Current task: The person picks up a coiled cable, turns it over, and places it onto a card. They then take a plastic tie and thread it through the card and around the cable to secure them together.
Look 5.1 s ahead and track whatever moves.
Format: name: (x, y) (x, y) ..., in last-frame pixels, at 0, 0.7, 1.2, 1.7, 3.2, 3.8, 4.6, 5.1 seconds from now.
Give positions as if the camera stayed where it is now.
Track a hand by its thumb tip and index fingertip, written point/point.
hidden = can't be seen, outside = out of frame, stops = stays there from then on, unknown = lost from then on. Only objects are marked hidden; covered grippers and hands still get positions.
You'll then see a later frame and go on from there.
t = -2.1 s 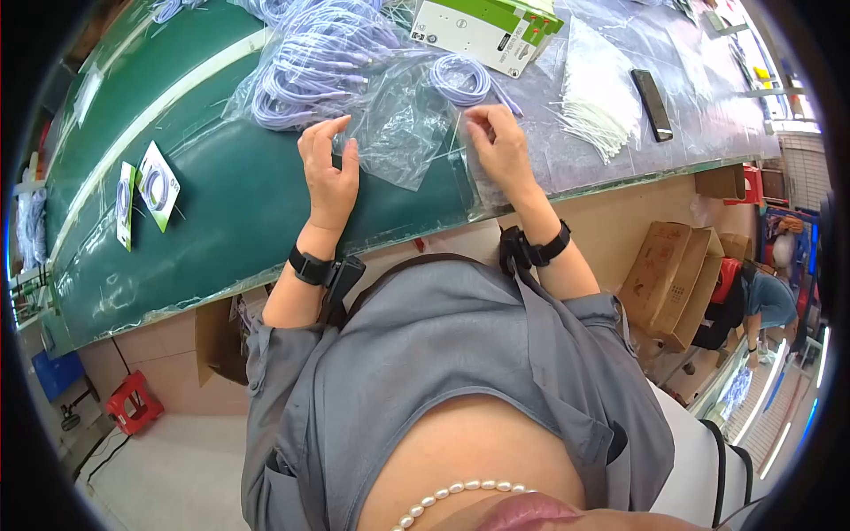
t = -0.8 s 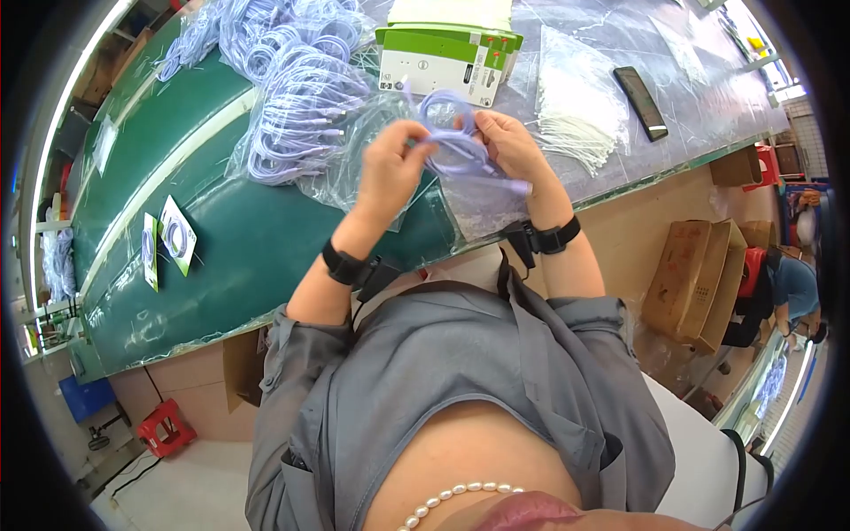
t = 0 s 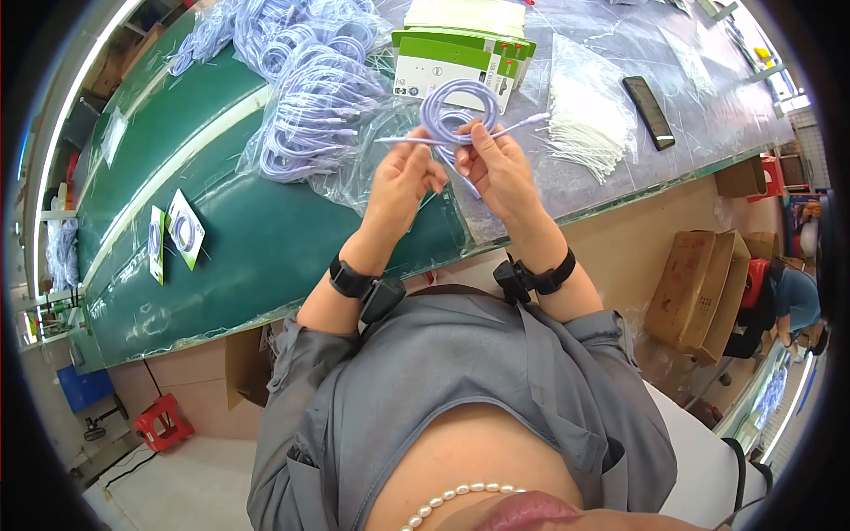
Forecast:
coiled lavender USB cable: (460, 112) (456, 135) (456, 143) (459, 146) (496, 147) (463, 179) (464, 190) (475, 170)
left hand: (428, 144)/(445, 136) (402, 139)/(440, 134) (404, 140)/(441, 146) (442, 155)/(454, 156) (447, 199)/(443, 191) (457, 182)/(456, 173) (460, 166)/(447, 161) (451, 157)/(453, 150)
right hand: (482, 126)/(465, 129) (517, 136)/(475, 133) (503, 145)/(470, 151) (487, 155)/(472, 154) (528, 159)/(506, 142) (480, 182)/(467, 163) (481, 182)/(463, 162) (515, 162)/(495, 141)

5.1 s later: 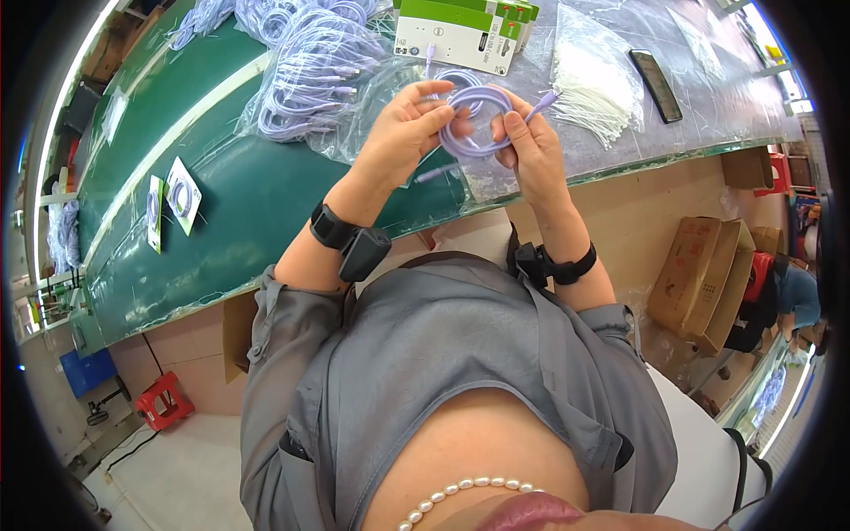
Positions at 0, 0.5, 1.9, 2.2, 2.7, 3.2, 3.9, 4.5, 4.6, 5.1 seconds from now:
coiled lavender USB cable: (475, 122) (479, 113) (477, 161) (497, 130) (473, 139) (518, 103) (543, 98) (536, 64) (520, 66) (492, 65)
green and white packaging card: (456, 33) (456, 33) (456, 33) (456, 33) (456, 33) (456, 33) (454, 25) (511, 60) (491, 70) (485, 71)
left hand: (449, 105)/(451, 100) (423, 116)/(447, 108) (431, 152)/(452, 162) (447, 131)/(470, 140) (455, 135)/(453, 156) (471, 81)/(466, 92) (419, 32)/(395, 13) (482, 84)/(485, 67) (486, 111)/(489, 96) (482, 80)/(478, 69)
right hand: (515, 111)/(495, 91) (527, 116)/(496, 100) (529, 144)/(488, 139) (546, 129)/(507, 115) (501, 132)/(481, 156) (539, 111)/(510, 122) (574, 110)/(547, 99) (546, 87)/(524, 82) (531, 91)/(512, 90) (537, 106)/(532, 85)

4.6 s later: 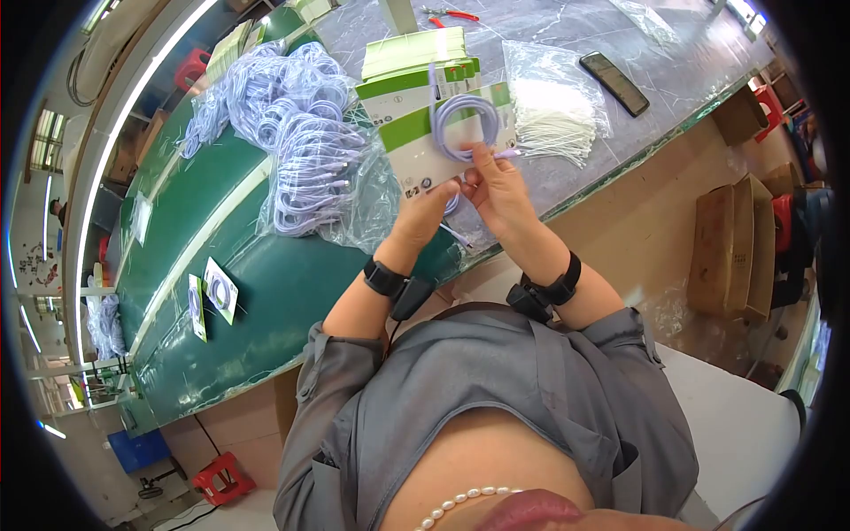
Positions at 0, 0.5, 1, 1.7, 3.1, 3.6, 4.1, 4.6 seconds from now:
coiled lavender USB cable: (465, 127) (438, 137) (448, 144) (438, 161) (451, 159) (449, 163) (443, 159) (437, 158)
green and white packaging card: (445, 138) (438, 144) (439, 147) (460, 155) (436, 169) (442, 172) (454, 166) (452, 165)
left hand: (449, 176)/(451, 161) (434, 154)/(430, 143) (444, 163)/(434, 152) (430, 176)/(442, 158) (441, 179)/(444, 164) (446, 181)/(445, 168) (439, 175)/(438, 166) (432, 172)/(434, 162)
right hand: (480, 147)/(466, 150) (483, 161)/(480, 141) (488, 171)/(494, 124) (483, 196)/(456, 180) (476, 187)/(468, 170) (472, 191)/(465, 175) (555, 158)/(558, 154) (537, 154)/(538, 153)

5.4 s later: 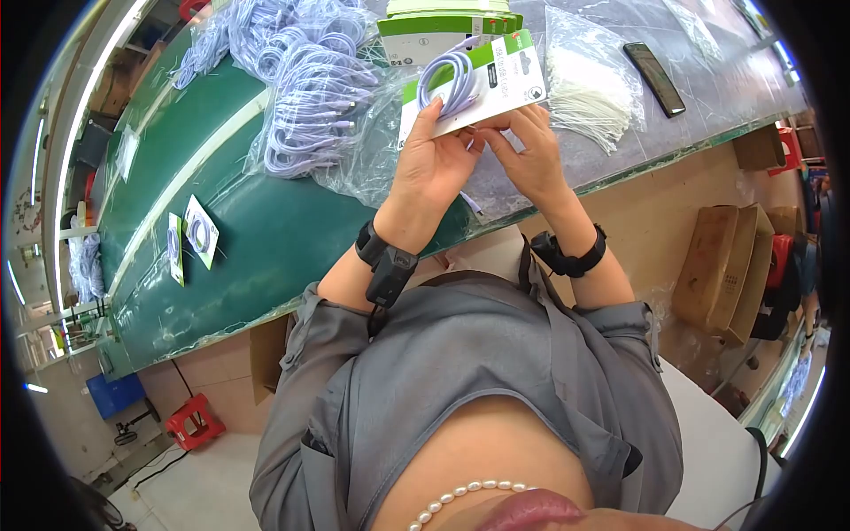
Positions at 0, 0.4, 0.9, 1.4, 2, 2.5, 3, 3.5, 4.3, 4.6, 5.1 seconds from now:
coiled lavender USB cable: (448, 86) (449, 90) (451, 89) (420, 77) (431, 81) (472, 99) (471, 100) (473, 108) (466, 102) (470, 101) (474, 100)
green and white packaging card: (473, 88) (473, 93) (477, 93) (432, 82) (477, 80) (502, 110) (481, 108) (470, 112) (472, 106) (475, 103) (478, 101)
left hand: (436, 98)/(452, 93) (437, 105)/(456, 97) (442, 103)/(461, 92) (412, 100)/(425, 99) (426, 101)/(456, 97) (459, 122)/(484, 125) (468, 127)/(476, 112) (459, 135)/(463, 113) (462, 134)/(465, 118) (465, 132)/(468, 115) (466, 132)/(466, 112)
right hand: (486, 133)/(487, 129) (483, 135)/(485, 128) (476, 139)/(479, 133) (476, 133)/(479, 130) (482, 124)/(487, 113) (513, 149)/(518, 124) (520, 146)/(526, 118) (503, 154)/(493, 130) (484, 155)/(478, 149) (489, 155)/(491, 148) (498, 165)/(497, 156)

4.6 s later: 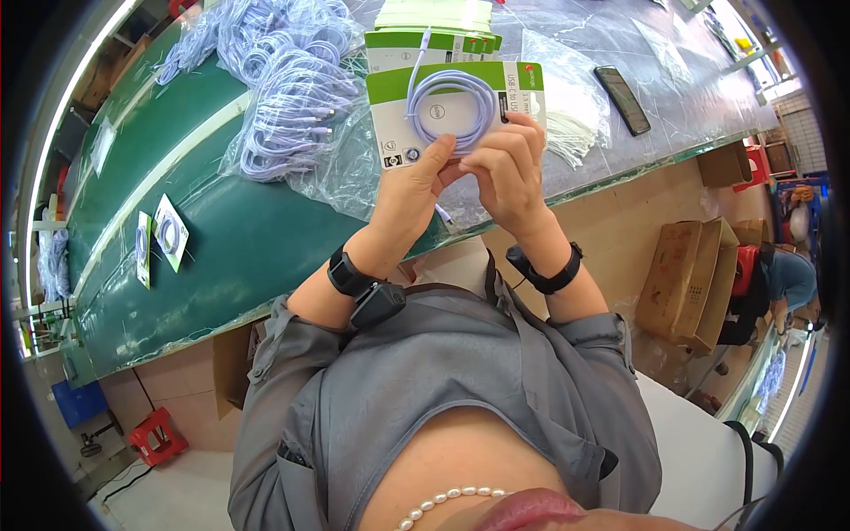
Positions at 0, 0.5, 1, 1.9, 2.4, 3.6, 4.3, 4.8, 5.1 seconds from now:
coiled lavender USB cable: (452, 110) (454, 110) (509, 146) (617, 222) (616, 230) (476, 99) (487, 114) stops
green and white packaging card: (456, 113) (458, 111) (479, 147) (541, 177) (537, 180) (461, 90) (467, 101) (460, 99) (467, 104)
white plastic zip tie: hidden hidden (471, 108) hidden hidden (478, 133) hidden hidden hidden
left hand: (444, 139)/(448, 124) (445, 139)/(446, 121) (469, 160)/(465, 135) (481, 172)/(507, 150) (480, 173)/(507, 154) (456, 121)/(444, 99) (461, 141)/(448, 124) (462, 133)/(453, 128) (466, 137)/(459, 135)
right hand: (466, 161)/(469, 154) (473, 171)/(475, 162) (478, 160)/(480, 153) (476, 178)/(470, 138) (481, 186)/(470, 148) (500, 140)/(501, 125) (497, 138)/(498, 126) (496, 139)/(496, 128) (491, 134)/(490, 124)

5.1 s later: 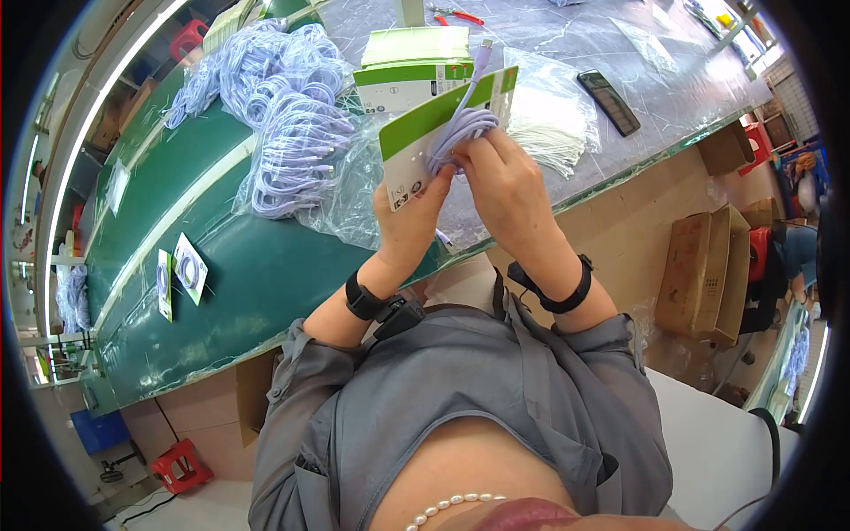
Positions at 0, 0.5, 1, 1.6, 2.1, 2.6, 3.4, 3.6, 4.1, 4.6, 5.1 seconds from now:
coiled lavender USB cable: (461, 137) (438, 141) (433, 135) (435, 134) (451, 182) (456, 155) (460, 178) (467, 190) (450, 151) (445, 162) (438, 160)
green and white packaging card: (442, 133) (445, 138) (438, 136) (440, 130) (443, 171) (426, 140) (430, 161) (441, 175) (423, 153) (418, 165) (418, 167)
white plastic zip tie: hidden (452, 179) (441, 164) (456, 157) (482, 170) hidden hidden hidden hidden hidden hidden
left hand: (445, 163)/(440, 162) (431, 170)/(427, 149) (423, 166)/(422, 144) (409, 174)/(423, 152) (412, 179)/(433, 173) (441, 189)/(441, 179) (438, 193)/(448, 181) unknown
right hand: (467, 158)/(465, 148) (457, 173)/(460, 144) (451, 170)/(449, 152) (486, 141)/(467, 136) (473, 140)/(464, 138) (434, 168)/(471, 126) (447, 174)/(436, 162) (447, 184)/(447, 179) (450, 187)/(450, 172) (456, 192)/(456, 182) (446, 191)/(452, 182)

